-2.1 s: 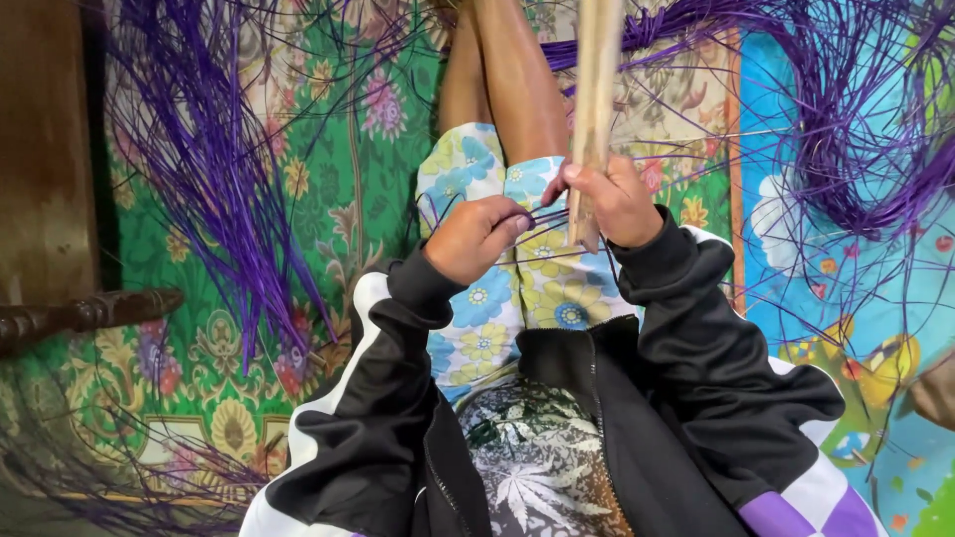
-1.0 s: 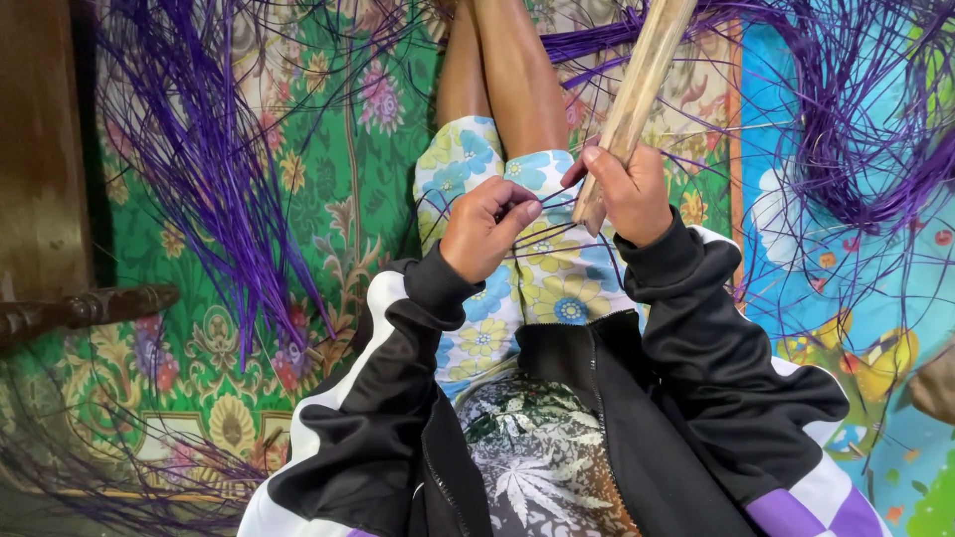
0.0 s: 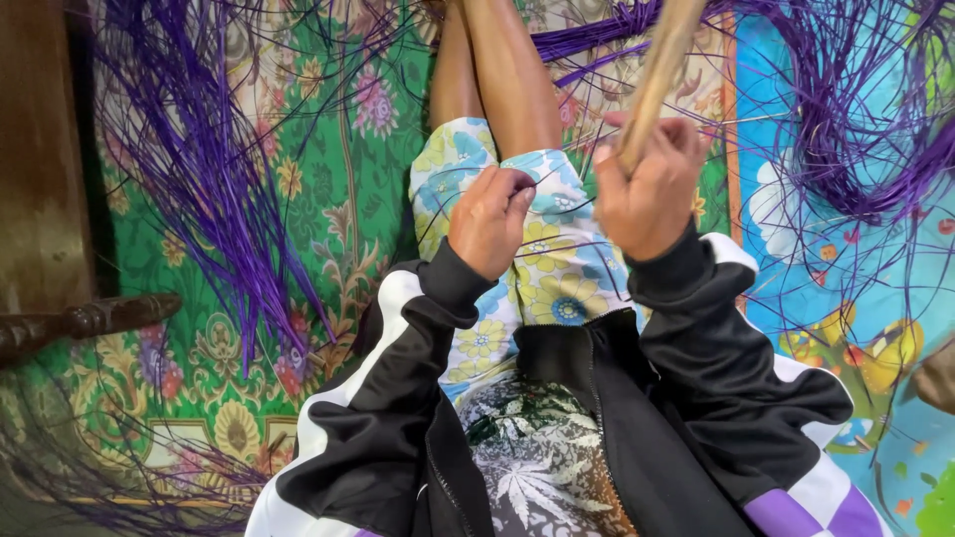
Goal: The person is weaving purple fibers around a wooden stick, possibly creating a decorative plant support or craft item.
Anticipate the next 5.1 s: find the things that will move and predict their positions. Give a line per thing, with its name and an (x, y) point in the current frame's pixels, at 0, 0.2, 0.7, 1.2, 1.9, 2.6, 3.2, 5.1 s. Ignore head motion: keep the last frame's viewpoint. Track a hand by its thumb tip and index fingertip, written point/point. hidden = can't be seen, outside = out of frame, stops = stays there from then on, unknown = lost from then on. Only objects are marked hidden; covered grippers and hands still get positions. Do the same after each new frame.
wooden stick: (661, 63) (571, 68) (653, 53) (751, 39) (561, 62) (709, 34) (579, 52) (887, 85)
purple fiber strand: (564, 167) (539, 182) (576, 202) (499, 170) (530, 211) (507, 192) (532, 154) (411, 166)
left hand: (535, 189)/(532, 190) (541, 198)/(536, 206) (546, 241)/(552, 243) (299, 218)/(306, 217) (527, 223)/(520, 225) (309, 322)/(319, 320) (487, 182)/(487, 154) (27, 251)/(16, 272)
right hand: (591, 150)/(601, 142) (540, 177)/(548, 167) (602, 116)/(598, 149) (692, 102)/(700, 98) (532, 177)/(537, 178) (641, 103)/(662, 109) (555, 144)/(575, 149) (791, 123)/(790, 121)

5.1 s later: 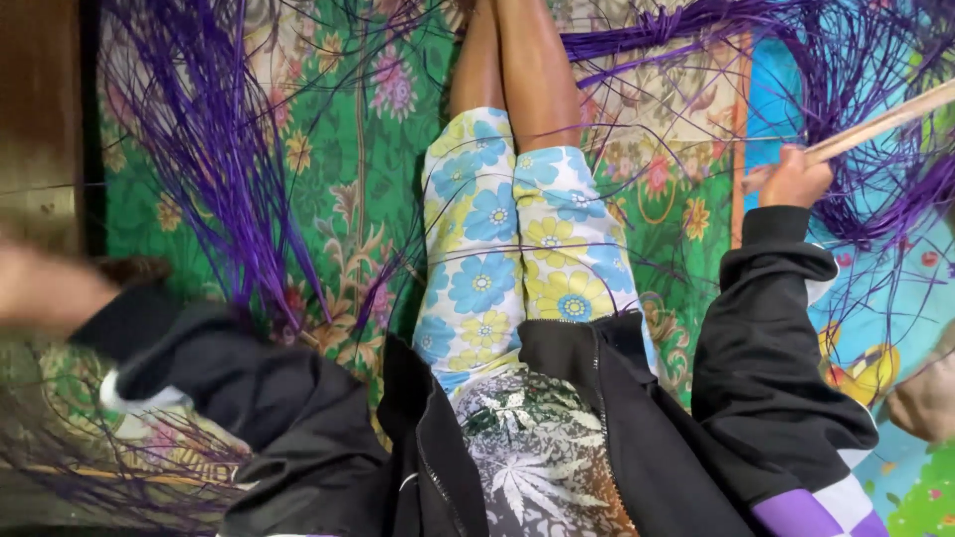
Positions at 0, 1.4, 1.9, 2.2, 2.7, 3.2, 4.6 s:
wooden stick: (880, 124) (474, 175) (699, 61) (792, 71) (652, 57) (671, 54) (600, 68)
purple fiber strand: hidden (521, 221) (579, 246) (560, 225) (598, 157) (608, 217) (574, 191)
left hand: (20, 214)/(5, 235) (528, 226)/(524, 240) (531, 316)/(529, 322) (419, 282)/(413, 286) (582, 200)/(592, 163) (599, 243)/(596, 251) (572, 195)/(576, 191)
right hand: (789, 152)/(788, 150) (521, 200)/(531, 208) (647, 121)/(651, 135) (730, 119)/(728, 124) (614, 131)/(630, 139) (618, 120)/(624, 154) (579, 145)/(594, 171)

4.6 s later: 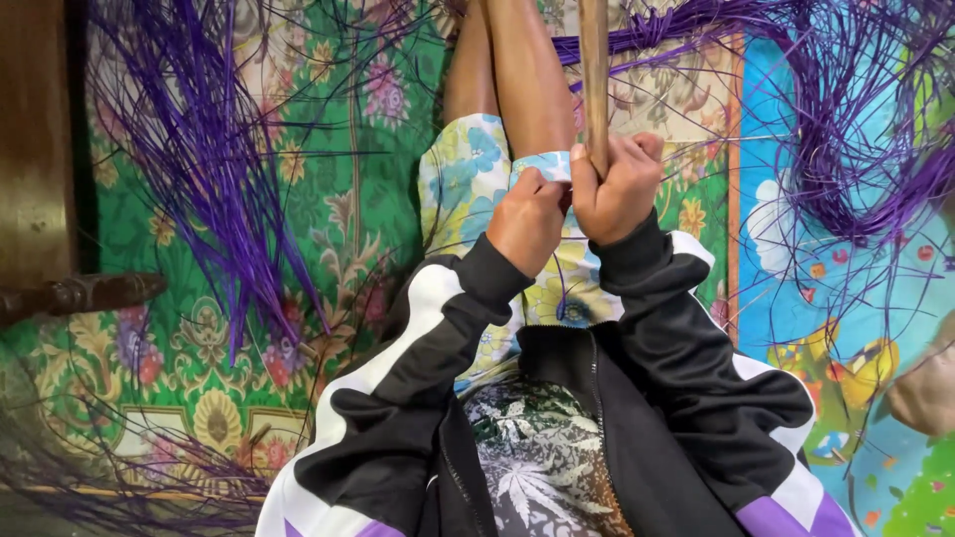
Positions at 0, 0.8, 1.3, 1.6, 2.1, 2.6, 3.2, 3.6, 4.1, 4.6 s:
wooden stick: (594, 63) (780, 52) (861, 139) (852, 86) (628, 61) (529, 104) (694, 57) (808, 80) (649, 64) (644, 69)
purple fiber strand: (569, 188) (578, 230) (414, 147) hidden hidden hidden hidden hidden hidden hidden
purple fiber strand: hidden hidden hidden hidden (549, 190) (534, 200) (588, 224) (575, 198) (602, 167) (583, 188)
left hand: (566, 192)/(570, 187) (437, 318)/(455, 303) (35, 190)/outside (433, 158)/(436, 148) (524, 203)/(522, 196) (538, 198)/(537, 203) (555, 256)/(558, 264) (430, 222)/(437, 223) (594, 199)/(604, 172) (579, 203)/(578, 211)
right hand: (573, 141)/(589, 167) (719, 121)/(709, 114) (789, 173)/(781, 181) (760, 141)/(751, 146) (580, 160)/(568, 160) (538, 176)/(547, 189) (636, 127)/(646, 144) (739, 140)/(746, 142) (618, 130)/(626, 135) (587, 141)/(599, 164)

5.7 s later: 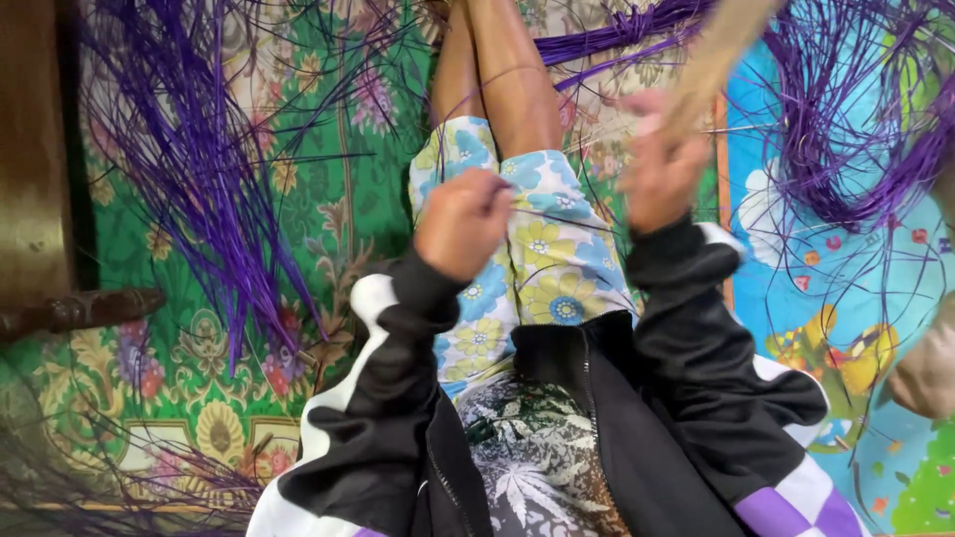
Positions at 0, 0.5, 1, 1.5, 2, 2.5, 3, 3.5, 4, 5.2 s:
wooden stick: (712, 63) (616, 54) (744, 45) (568, 59) (625, 47) (737, 48) (827, 97) (803, 71) (642, 75) (741, 59)
purple fiber strand: (560, 157) (564, 219) (512, 201) (554, 165) (574, 199) (509, 195) (412, 257) hidden hidden hidden
purple fiber strand: hidden hidden hidden hidden hidden hidden hidden (460, 184) (532, 199) (579, 160)
left hand: (504, 195)/(505, 189) (557, 247)/(554, 256) (322, 273)/(332, 263) (543, 183)/(551, 172) (547, 238)/(548, 236) (308, 245)/(312, 237) outside (405, 194)/(409, 176) (500, 220)/(500, 210) (483, 237)/(483, 205)
right hand: (645, 135)/(631, 115) (573, 119)/(568, 172) (693, 100)/(702, 111) (555, 130)/(579, 136) (584, 111)/(602, 134) (686, 119)/(691, 135) (755, 162)/(752, 178) (733, 134)/(722, 139) (584, 178)/(568, 184) (687, 151)/(688, 154)

